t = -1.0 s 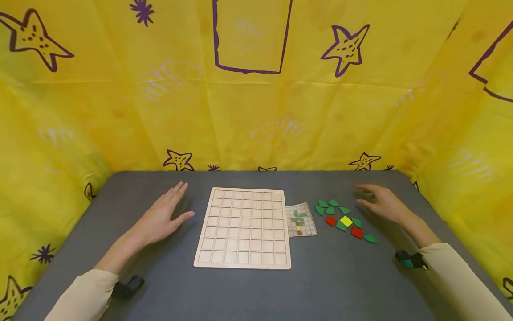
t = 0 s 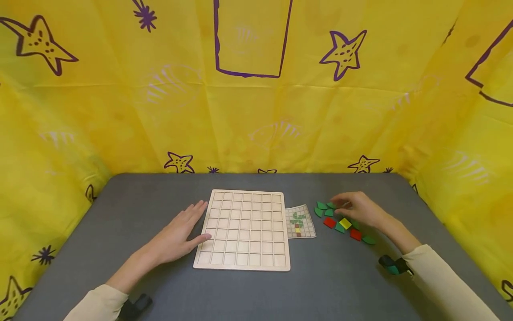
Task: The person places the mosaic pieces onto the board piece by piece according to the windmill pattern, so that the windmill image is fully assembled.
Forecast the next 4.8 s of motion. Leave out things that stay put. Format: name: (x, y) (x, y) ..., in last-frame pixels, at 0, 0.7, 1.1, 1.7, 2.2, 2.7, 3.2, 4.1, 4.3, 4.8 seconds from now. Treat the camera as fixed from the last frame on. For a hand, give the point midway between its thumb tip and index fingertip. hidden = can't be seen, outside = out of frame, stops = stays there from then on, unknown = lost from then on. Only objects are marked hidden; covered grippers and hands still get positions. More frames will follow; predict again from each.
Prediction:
green quarter-circle mosaic piece: (329, 213) (329, 214) (328, 213) (328, 207) (321, 204) (306, 201) (287, 200) (267, 199) (261, 201) (249, 205)
left hand: (205, 221) (210, 245) unknown
right hand: (332, 209) (328, 215) (326, 215) (327, 206) (319, 199) (300, 196) (283, 196) (263, 195) (257, 197) (243, 200)

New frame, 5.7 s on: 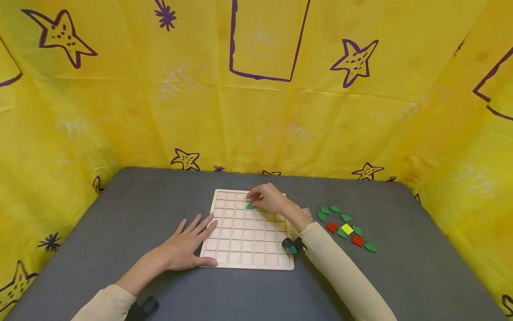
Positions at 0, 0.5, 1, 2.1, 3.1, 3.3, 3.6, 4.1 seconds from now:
right hand: (245, 204) (259, 200) (281, 199) (331, 208) (342, 218) stops

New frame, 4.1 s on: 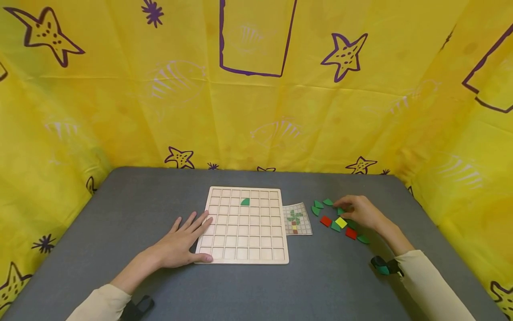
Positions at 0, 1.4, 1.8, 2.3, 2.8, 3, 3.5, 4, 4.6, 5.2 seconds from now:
green quarter-circle mosaic piece: (341, 210) (325, 199) (314, 198) (300, 197) (283, 198) (276, 200) (263, 204) (248, 208) stops
right hand: (337, 213) (322, 199) (312, 196) (298, 196) (282, 197) (274, 198) (260, 202) (245, 205) stops

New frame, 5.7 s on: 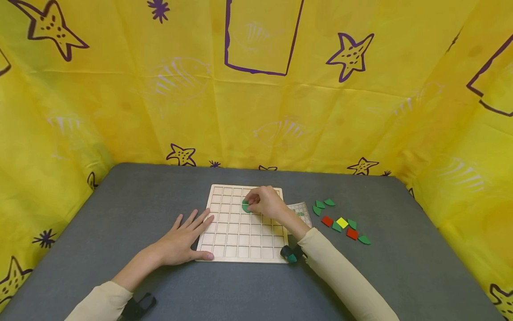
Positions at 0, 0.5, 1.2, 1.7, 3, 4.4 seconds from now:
green quarter-circle mosaic piece: (317, 210) (317, 210) (317, 210) (317, 210) (320, 212) (286, 193)
right hand: (242, 207) (252, 202) (287, 196) (307, 202) (316, 210) (282, 193)

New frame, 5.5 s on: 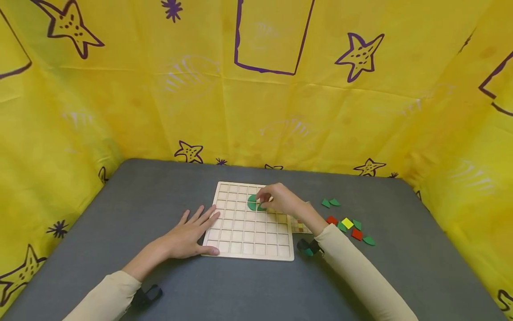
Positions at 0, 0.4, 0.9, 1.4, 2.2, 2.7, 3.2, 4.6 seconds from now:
green quarter-circle mosaic piece: (326, 203) (326, 203) (326, 203) (326, 203) (326, 203) (326, 203) (326, 202) (314, 192)
right hand: (255, 205) (256, 205) (256, 205) (269, 197) (299, 192) (317, 198) (321, 203) (310, 189)

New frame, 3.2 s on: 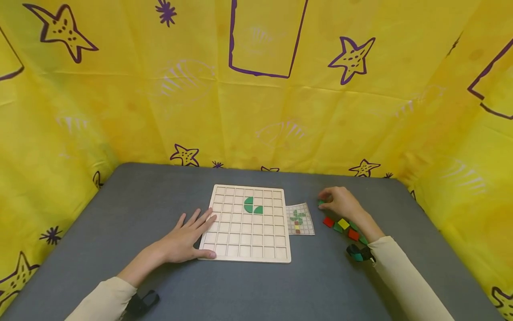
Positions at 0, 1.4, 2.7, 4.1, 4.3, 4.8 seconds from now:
green quarter-circle mosaic piece: (321, 203) (310, 193) (268, 210) stops
right hand: (317, 204) (306, 190) (263, 206) (275, 202) (280, 200) (302, 199)

